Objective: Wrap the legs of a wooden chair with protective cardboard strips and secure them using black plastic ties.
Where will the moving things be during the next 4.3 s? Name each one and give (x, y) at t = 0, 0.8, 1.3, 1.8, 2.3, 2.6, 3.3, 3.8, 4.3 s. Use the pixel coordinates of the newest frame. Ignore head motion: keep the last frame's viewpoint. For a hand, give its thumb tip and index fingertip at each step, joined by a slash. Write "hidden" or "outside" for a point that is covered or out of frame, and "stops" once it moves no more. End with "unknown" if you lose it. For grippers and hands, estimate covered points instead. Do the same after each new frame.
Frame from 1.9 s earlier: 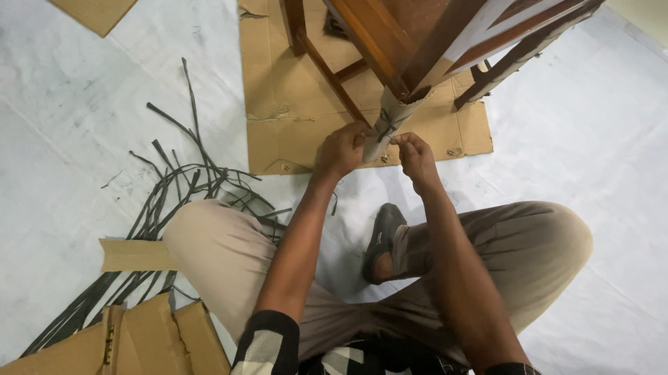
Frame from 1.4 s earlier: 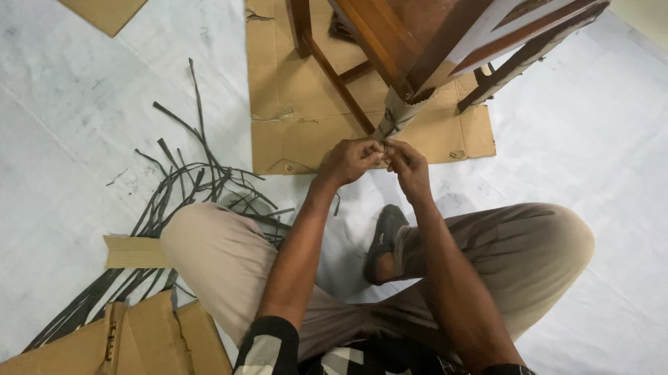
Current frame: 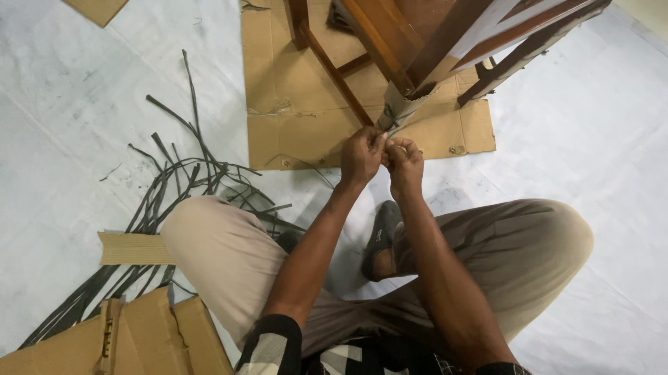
left hand: (385, 136)/(381, 138) (386, 140)/(381, 137) (383, 129)/(380, 127) (383, 124)/(382, 123) (382, 125)/(381, 121) (361, 137)/(361, 137) (338, 206)/(340, 204) (305, 216)/(308, 216) (267, 221)/(264, 207)
right hand: (390, 144)/(392, 141) (381, 147)/(380, 139) (384, 145)/(386, 144) (382, 148)/(381, 153) (374, 156)/(373, 162) (369, 172)/(365, 174) (348, 217)/(347, 215) (330, 231)/(331, 228) (315, 232)/(316, 230)

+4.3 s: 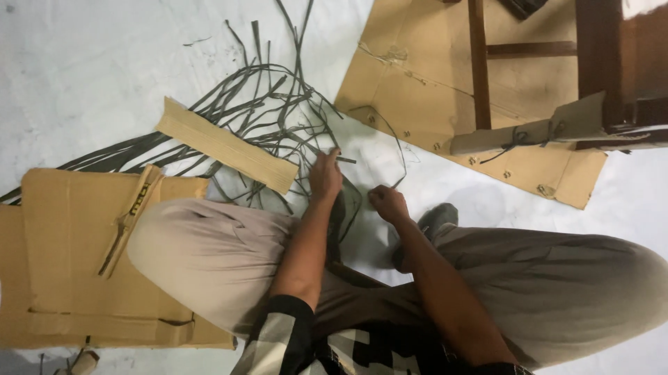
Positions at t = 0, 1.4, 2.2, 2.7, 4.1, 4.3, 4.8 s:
black plastic tie: (336, 158) (427, 150) (514, 148) (500, 135) (490, 146) stops
left hand: (335, 165)/(338, 151) (427, 107)/(425, 117) (509, 122)/(523, 99) (500, 120)/(486, 124) (491, 153)/(486, 151) (498, 150)/(490, 149) (500, 161)/(492, 159)
right hand: (372, 197)/(372, 194) (447, 163)/(443, 166) (553, 141)/(549, 151) (525, 132)/(519, 141) (508, 167)/(498, 171) (499, 167)/(489, 170) (483, 169)/(476, 174)

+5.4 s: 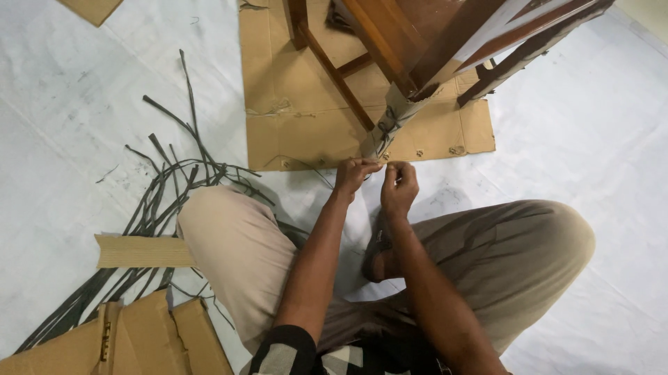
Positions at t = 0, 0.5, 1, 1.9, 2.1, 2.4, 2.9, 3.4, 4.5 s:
left hand: (382, 166)/(379, 165) (378, 170)/(376, 167) (372, 169)/(372, 164) (372, 160)/(371, 161) (366, 146)/(368, 149) (373, 153)/(371, 153) (366, 154)/(367, 154) (370, 163)/(368, 157) (351, 146)/(352, 146)
right hand: (390, 166)/(388, 166) (378, 157)/(381, 161) (380, 159)/(378, 159) (375, 163)/(376, 161) (376, 161)/(377, 164) (377, 161)/(377, 165) (377, 162)/(374, 160) (373, 162)/(374, 162) (400, 149)/(403, 154)

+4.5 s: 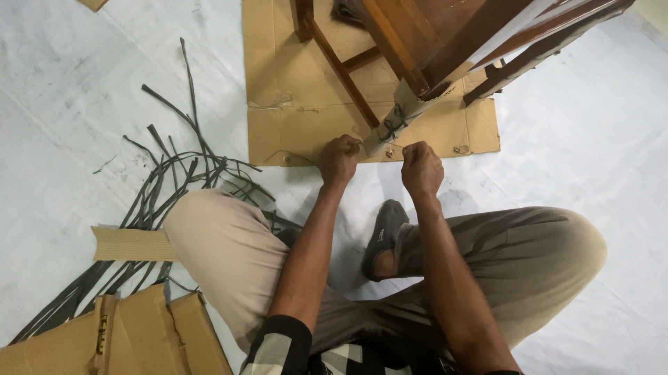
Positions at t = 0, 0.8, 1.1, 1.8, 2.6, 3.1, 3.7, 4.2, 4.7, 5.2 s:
left hand: (357, 146)/(358, 146) (359, 152)/(362, 149) (362, 159)/(368, 154) (374, 147)/(374, 152) (380, 146)/(376, 151) (377, 146)/(373, 153) (375, 148)/(370, 151) (378, 146)/(374, 147) (375, 139)/(374, 138) (383, 153)/(379, 156)
right hand: (407, 151)/(409, 156) (400, 160)/(397, 153) (387, 158)/(385, 143) (380, 153)/(380, 151) (383, 155)/(380, 156) (380, 156)/(382, 153) (379, 157)/(377, 151) (383, 158)/(384, 154) (388, 164)/(387, 168) (385, 166)/(385, 170)

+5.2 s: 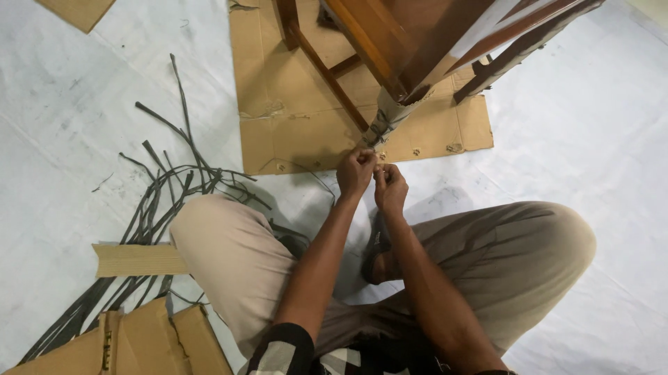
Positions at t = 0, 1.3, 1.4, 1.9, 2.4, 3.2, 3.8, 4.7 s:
thin black plastic tie: (305, 168) (305, 168) (305, 168) (305, 168) (305, 168) (297, 187) (307, 190) (329, 196)
left hand: (374, 155)/(371, 158) (370, 170)/(367, 161) (371, 168)/(367, 157) (350, 188)/(347, 185) (304, 215)/(303, 212) (301, 209)/(302, 207) (303, 210)/(304, 208) (329, 192)/(331, 198)
right hand: (377, 168)/(377, 172) (366, 196)/(366, 196) (365, 197)/(366, 197) (357, 206)/(356, 207) (328, 215)/(327, 204) (306, 230)/(300, 226) (313, 237)/(311, 225) (356, 206)/(357, 206)

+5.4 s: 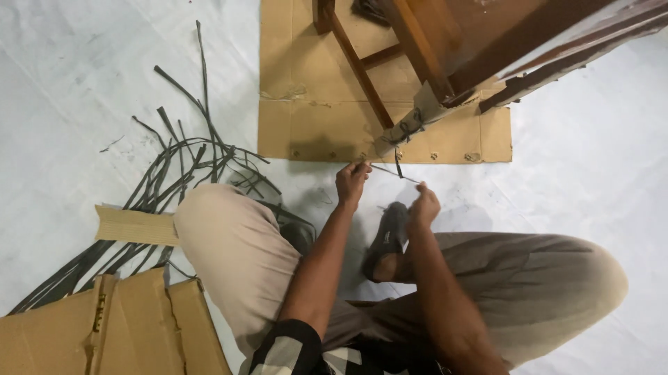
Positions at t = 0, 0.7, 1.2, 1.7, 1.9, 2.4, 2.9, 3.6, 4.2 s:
thin black plastic tie: (384, 170) (409, 139) (392, 156) (383, 153) stops
left hand: (370, 165)/(370, 166) (390, 139)/(383, 125) (371, 139)/(370, 146) (370, 148)/(370, 157) (380, 151)/(374, 152) (385, 158)/(380, 157) (383, 165)/(381, 161) (376, 161)/(375, 155) (378, 152)/(378, 152)
right hand: (419, 185)/(418, 189) (425, 141)/(427, 148) (414, 145)/(417, 151) (403, 156)/(404, 164) (393, 161)/(392, 166) (380, 167)/(377, 169) (394, 164)/(393, 160) (385, 157)/(384, 155) (384, 155)/(384, 160)

